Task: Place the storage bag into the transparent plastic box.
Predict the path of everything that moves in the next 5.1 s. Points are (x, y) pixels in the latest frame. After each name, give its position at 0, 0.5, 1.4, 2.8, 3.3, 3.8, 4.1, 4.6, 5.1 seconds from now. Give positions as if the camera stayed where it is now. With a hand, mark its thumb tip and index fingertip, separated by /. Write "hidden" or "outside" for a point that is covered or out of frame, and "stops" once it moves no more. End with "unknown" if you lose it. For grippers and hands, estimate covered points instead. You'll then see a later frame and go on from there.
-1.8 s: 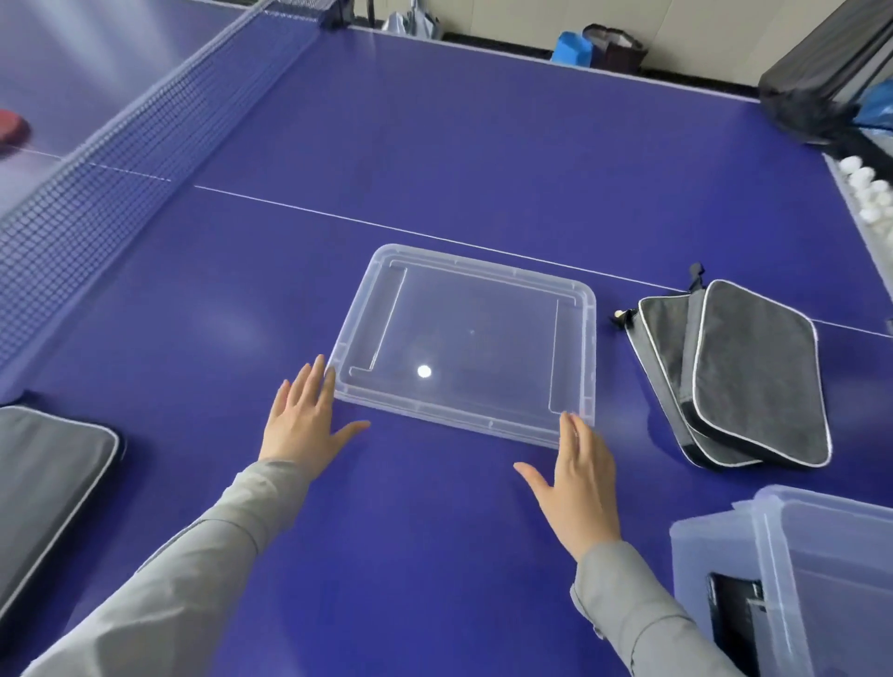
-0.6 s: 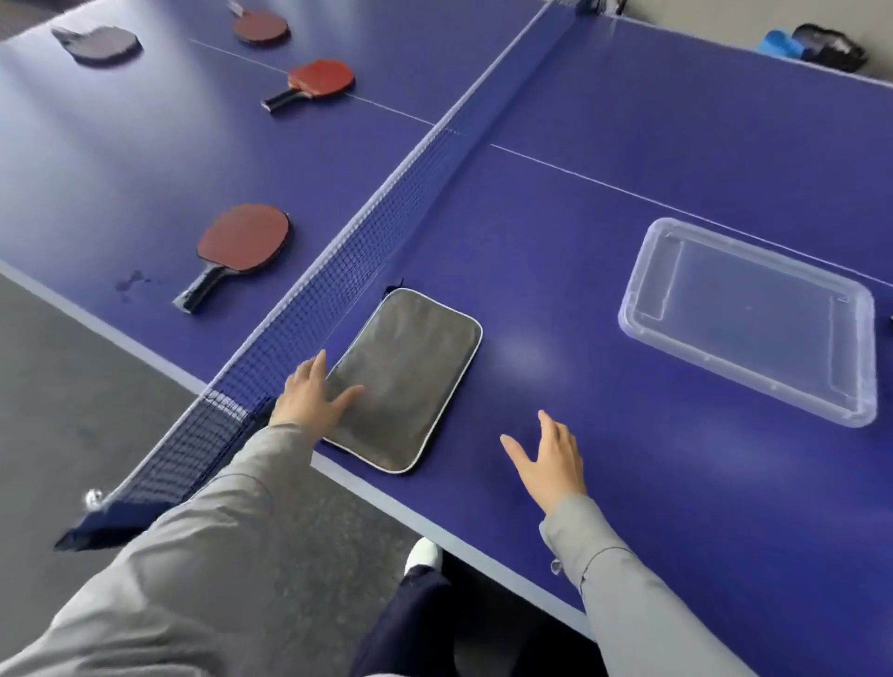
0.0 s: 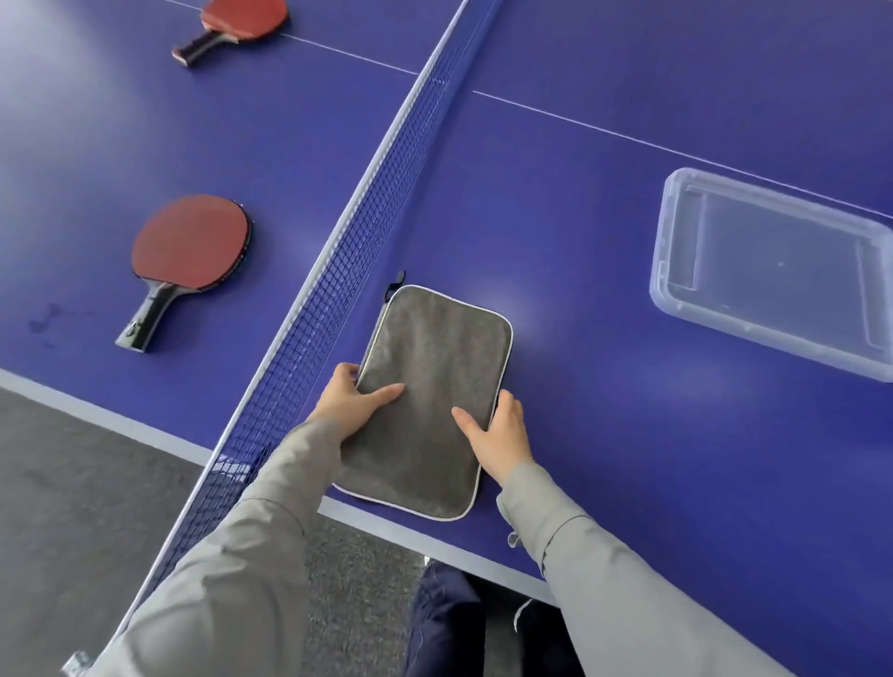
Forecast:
gray zippered racket bag: (426, 399) (532, 361) outside outside outside outside outside stops
left hand: (404, 383)/(368, 371) (511, 349)/(482, 338) outside/(886, 520) outside outside outside outside outside outside
right hand: (453, 410)/(484, 398) (602, 376)/(641, 347) outside outside outside outside outside outside outside

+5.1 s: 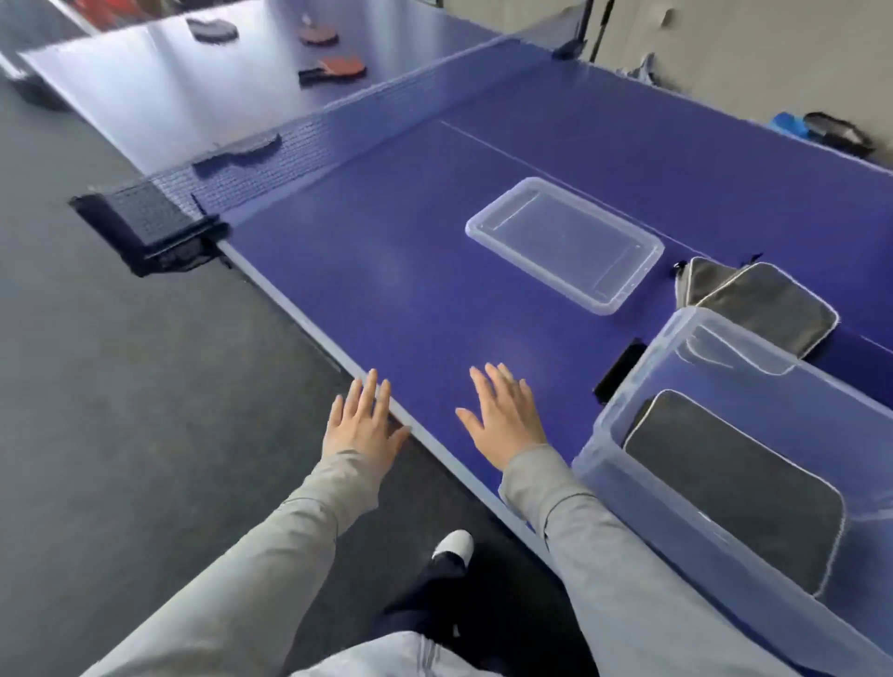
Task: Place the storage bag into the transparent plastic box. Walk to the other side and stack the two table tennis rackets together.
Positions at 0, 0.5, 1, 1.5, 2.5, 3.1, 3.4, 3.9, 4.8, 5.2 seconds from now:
red racket with gray-black handle: (243, 151) (243, 151) (243, 151) (243, 151) (243, 151) (243, 151) (243, 151) (243, 151) (253, 143) (291, 102)
left hand: (409, 420)/(382, 373) (262, 567)/(222, 538) (74, 589)/(44, 580) (31, 522)/(13, 523) outside outside outside (54, 124)/(74, 119) (181, 110)/(193, 104) (264, 73)/(269, 70)
right hand: (460, 404)/(475, 364) (365, 524)/(372, 479) (193, 522)/(214, 482) (115, 459)/(134, 439) outside/(7, 302) (23, 230)/(52, 229) (55, 189)/(84, 190) (95, 147)/(124, 155) (214, 158)/(223, 164) (257, 117)/(262, 119)

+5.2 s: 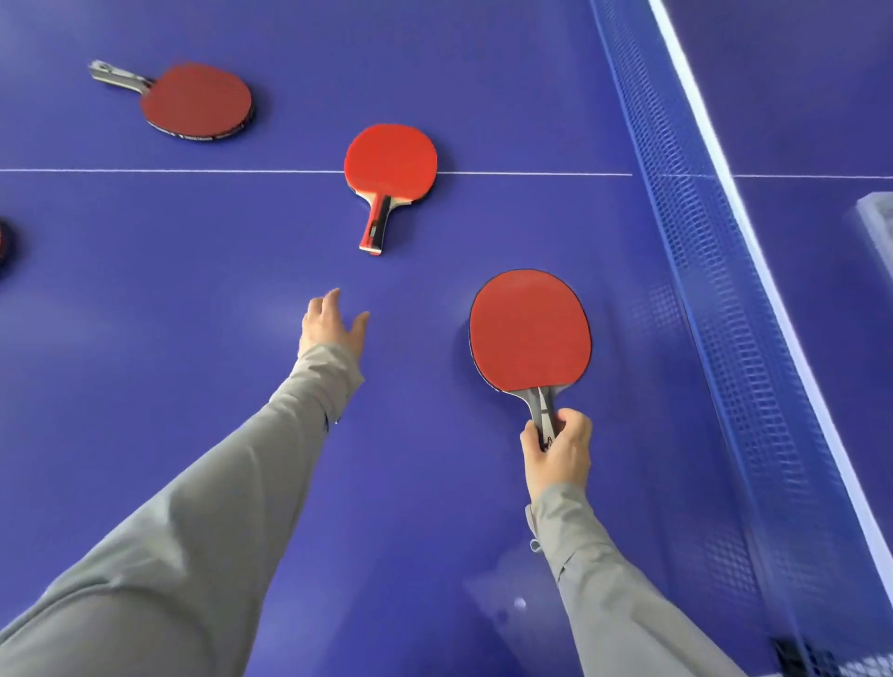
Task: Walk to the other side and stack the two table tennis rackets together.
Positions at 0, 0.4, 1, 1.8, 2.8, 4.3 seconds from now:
red racket with gray-black handle: (530, 339) (545, 279) (584, 339) (412, 483) (368, 485) outside
bright red racket with red-black handle: (389, 169) (390, 168) (387, 286) (336, 493) (328, 536) outside
left hand: (363, 313)/(333, 290) (394, 230)/(365, 222) (387, 372)/(378, 371) (386, 604)/(379, 585) (394, 571)/(388, 582) outside
right hand: (529, 424)/(550, 421) (534, 355)/(551, 357) (570, 425)/(589, 425) (418, 580)/(440, 573) (391, 624)/(406, 595) outside

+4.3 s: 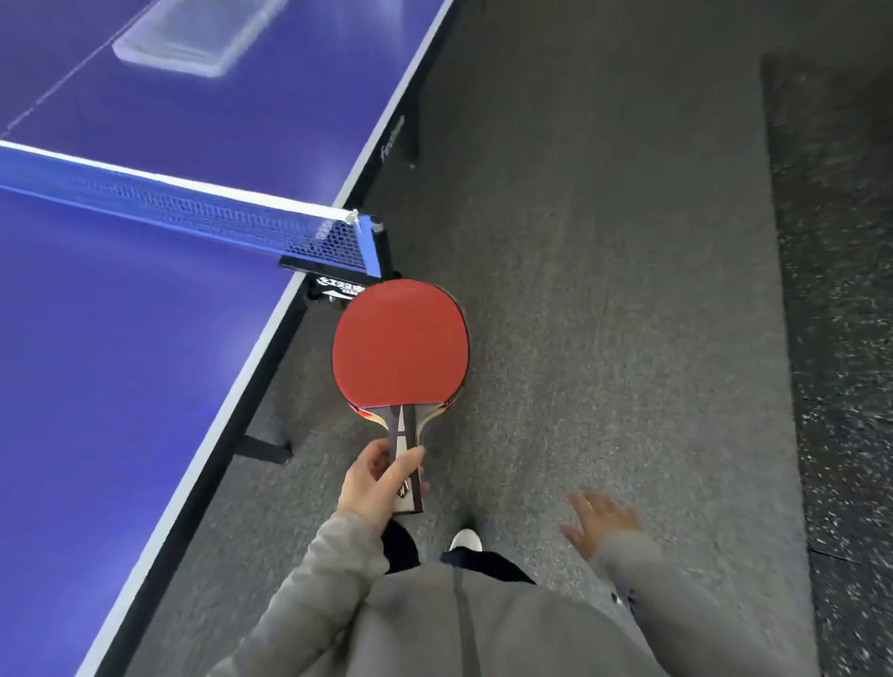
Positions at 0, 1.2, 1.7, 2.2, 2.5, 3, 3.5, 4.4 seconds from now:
red racket with gray-black handle: (400, 352) (479, 47) outside (217, 24) (189, 57) (186, 78) stops
bright red racket with red-black handle: (366, 413) (468, 98) (398, 38) (239, 74) (214, 106) (231, 108) stops
left hand: (423, 449)/(414, 457) (495, 181)/(480, 201) (427, 116)/(426, 150) (290, 138)/(295, 150) (261, 167)/(267, 172) (262, 184)/(267, 191) (262, 176)/(266, 193) (263, 169)/(255, 200)
right hand: (560, 522)/(569, 490) (584, 244)/(581, 236) (514, 157)/(503, 151) (369, 106)/(350, 90) (322, 103)/(301, 89) (324, 117)/(300, 99) (324, 118)/(300, 99) (335, 109)/(312, 95)

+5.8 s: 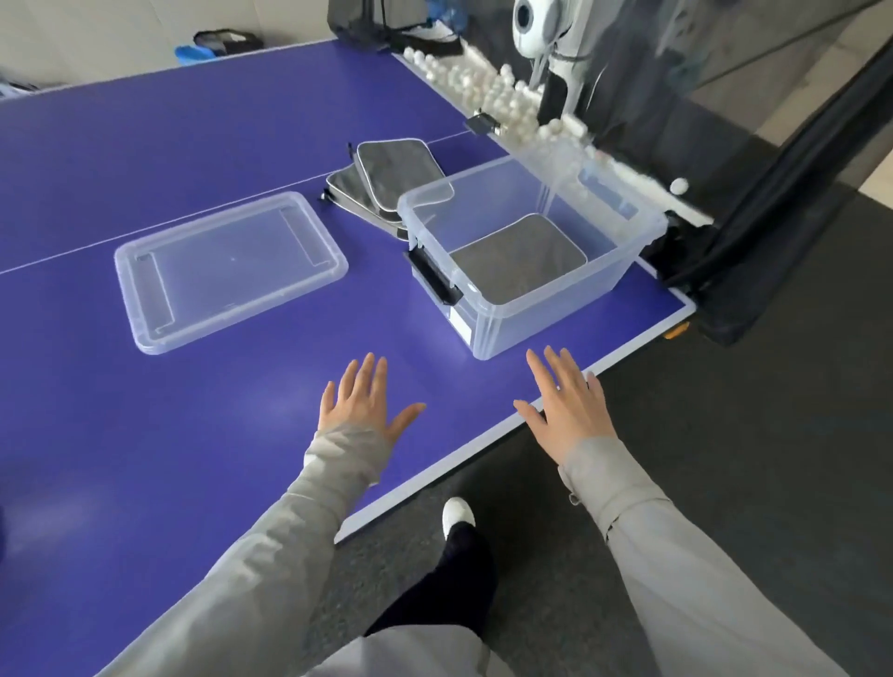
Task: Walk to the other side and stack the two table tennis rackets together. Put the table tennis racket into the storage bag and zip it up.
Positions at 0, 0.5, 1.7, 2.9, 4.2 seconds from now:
gray zippered racket bag: (402, 173) (402, 173) (401, 183) (243, 257) (88, 479)
left hand: (417, 397)/(377, 351) (434, 241)/(390, 219) (413, 192)/(397, 221) (176, 241)/(152, 241) (50, 459)/(20, 433)
right hand: (517, 398)/(533, 347) (543, 243)/(546, 212) (418, 174)/(442, 173) (289, 243)/(293, 204) (151, 324)/(134, 323)

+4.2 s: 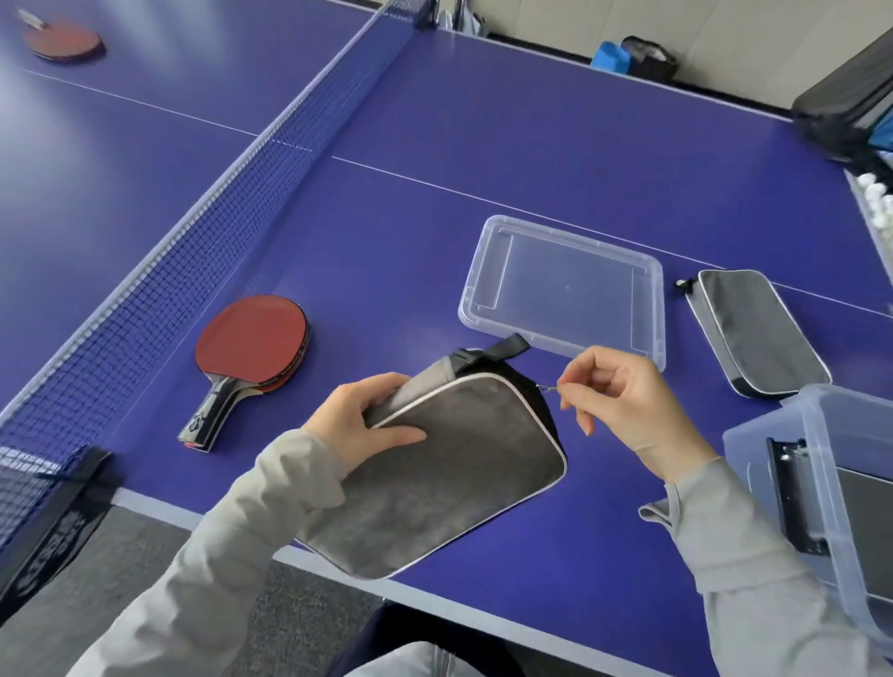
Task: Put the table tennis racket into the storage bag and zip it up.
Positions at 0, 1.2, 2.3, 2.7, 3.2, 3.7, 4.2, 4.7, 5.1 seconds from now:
gray zippered racket bag: (433, 472) (435, 404) (464, 426) (495, 426) (507, 439) (484, 438) (446, 449) stops
left hand: (426, 436)/(423, 398) (367, 357)/(356, 356) (393, 390)/(385, 389) (472, 408)/(422, 376) (524, 455)/(501, 409) (467, 448)/(469, 407) (342, 441)/(346, 413) (342, 440)/(319, 396) (233, 428)/(186, 403)
right hand: (565, 388)/(566, 390) (561, 449)/(557, 454) (609, 428)/(558, 424) (566, 435)/(538, 417) (505, 490)/(519, 438) (493, 486)/(504, 434) (554, 525)/(562, 488) (551, 534)/(566, 495) (540, 529)/(565, 498)

